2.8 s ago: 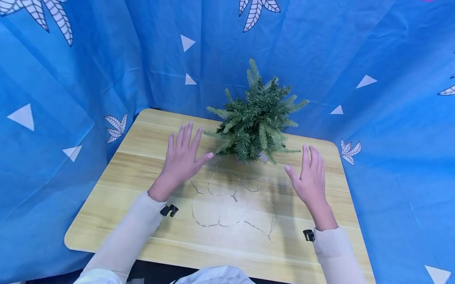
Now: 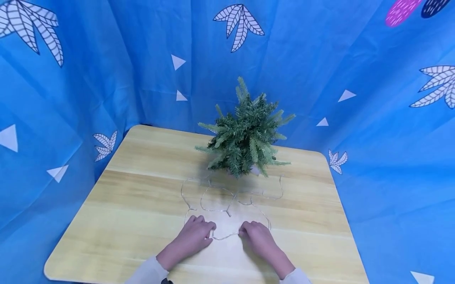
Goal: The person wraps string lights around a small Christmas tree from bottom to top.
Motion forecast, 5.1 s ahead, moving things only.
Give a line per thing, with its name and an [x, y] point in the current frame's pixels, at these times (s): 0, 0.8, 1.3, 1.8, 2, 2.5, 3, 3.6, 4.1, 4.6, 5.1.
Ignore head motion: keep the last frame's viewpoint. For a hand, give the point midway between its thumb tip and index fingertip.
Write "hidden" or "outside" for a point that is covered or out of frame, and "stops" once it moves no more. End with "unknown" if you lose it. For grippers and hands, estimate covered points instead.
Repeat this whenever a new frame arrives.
white string lights: [227, 211] [228, 211] [229, 211] [234, 201] [235, 200] [237, 200] [241, 195] [243, 183] [246, 175] [251, 172] [261, 169]
left hand: [211, 236] [207, 233] [203, 232] [195, 221] [193, 217] [194, 213] [185, 202] [176, 172] [175, 150] [182, 139] [194, 141]
right hand: [237, 234] [242, 232] [249, 222] [267, 208] [274, 205] [291, 196] [309, 190] [308, 191] [306, 193] [312, 193] [331, 189]

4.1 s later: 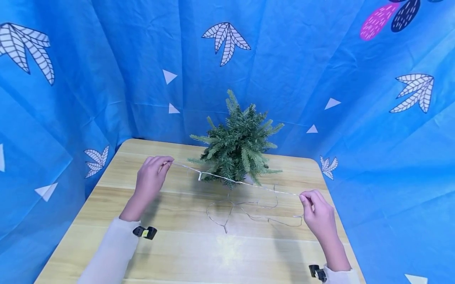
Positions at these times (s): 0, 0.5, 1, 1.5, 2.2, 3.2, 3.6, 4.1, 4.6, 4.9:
white string lights: [239, 184] [244, 180] [253, 177] [263, 183] [273, 190] [272, 205] [272, 205] [275, 197] [276, 193] [277, 193]
left hand: [168, 162] [174, 151] [187, 152] [197, 157] [216, 158] [310, 184] [317, 185] [319, 165] [316, 147] [312, 144]
right hand: [299, 198] [304, 198] [322, 193] [337, 193] [338, 193] [325, 189] [321, 186] [318, 184] [314, 185] [319, 181]

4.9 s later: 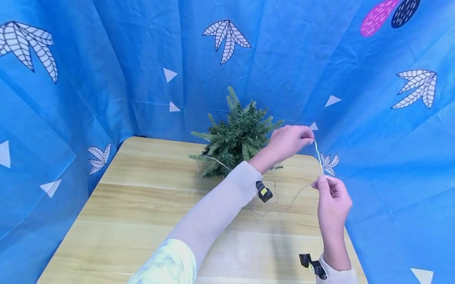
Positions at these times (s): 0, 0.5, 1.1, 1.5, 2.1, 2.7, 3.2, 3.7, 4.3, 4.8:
white string lights: [277, 189] [276, 185] [277, 180] [277, 182] [277, 182] [277, 183] [276, 183] [287, 165] [288, 156] [286, 167]
left hand: [313, 141] [323, 155] [317, 148] [318, 125] [314, 129] [312, 131] [311, 130] [309, 128] [305, 111] [315, 133]
right hand: [319, 177] [321, 161] [314, 156] [309, 160] [311, 146] [310, 145] [309, 142] [305, 143] [305, 147] [309, 141]

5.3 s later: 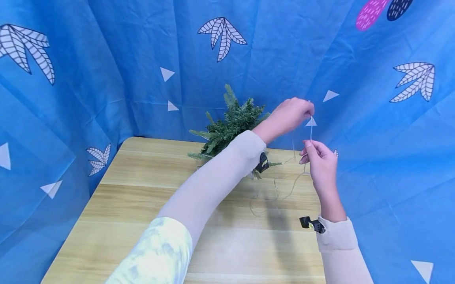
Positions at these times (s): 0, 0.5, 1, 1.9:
white string lights: [291, 159] [286, 148] [285, 136] [271, 133]
left hand: [309, 116] [299, 97] [295, 80] [269, 49]
right hand: [303, 142] [298, 156] [288, 165] [281, 170]

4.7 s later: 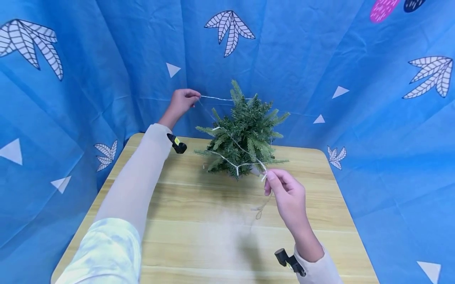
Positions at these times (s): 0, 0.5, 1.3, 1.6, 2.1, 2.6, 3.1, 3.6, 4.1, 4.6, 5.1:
white string lights: [235, 142] [233, 152] [232, 149] [234, 149] [235, 150] [235, 154] [240, 163] [243, 164] [248, 150] [253, 146] [254, 161]
left hand: [195, 96] [195, 110] [199, 126] [203, 129] [201, 124] [209, 117] [273, 148] [282, 162] [288, 138] [288, 127] [298, 147]
right hand: [264, 176] [271, 182] [287, 190] [294, 191] [301, 191] [294, 182] [285, 170] [283, 167] [287, 168] [293, 168] [292, 160]

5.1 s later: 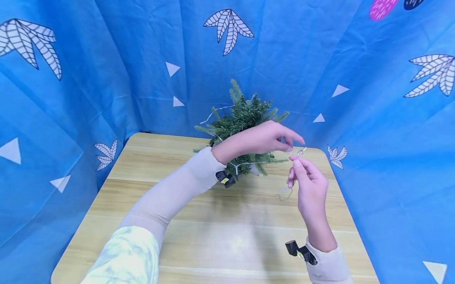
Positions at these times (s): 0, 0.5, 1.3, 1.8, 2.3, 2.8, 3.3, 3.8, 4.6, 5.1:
white string lights: [252, 160] [254, 160] [272, 146] [275, 145] [273, 145] [274, 149] [274, 145] [272, 144] [256, 153] [250, 155]
left hand: [296, 146] [301, 146] [317, 109] [309, 108] [312, 113] [320, 107] [316, 73] [306, 68] [266, 76] [251, 81]
right hand: [290, 160] [290, 162] [299, 161] [310, 145] [317, 119] [315, 117] [310, 122] [305, 122] [286, 120] [277, 107]

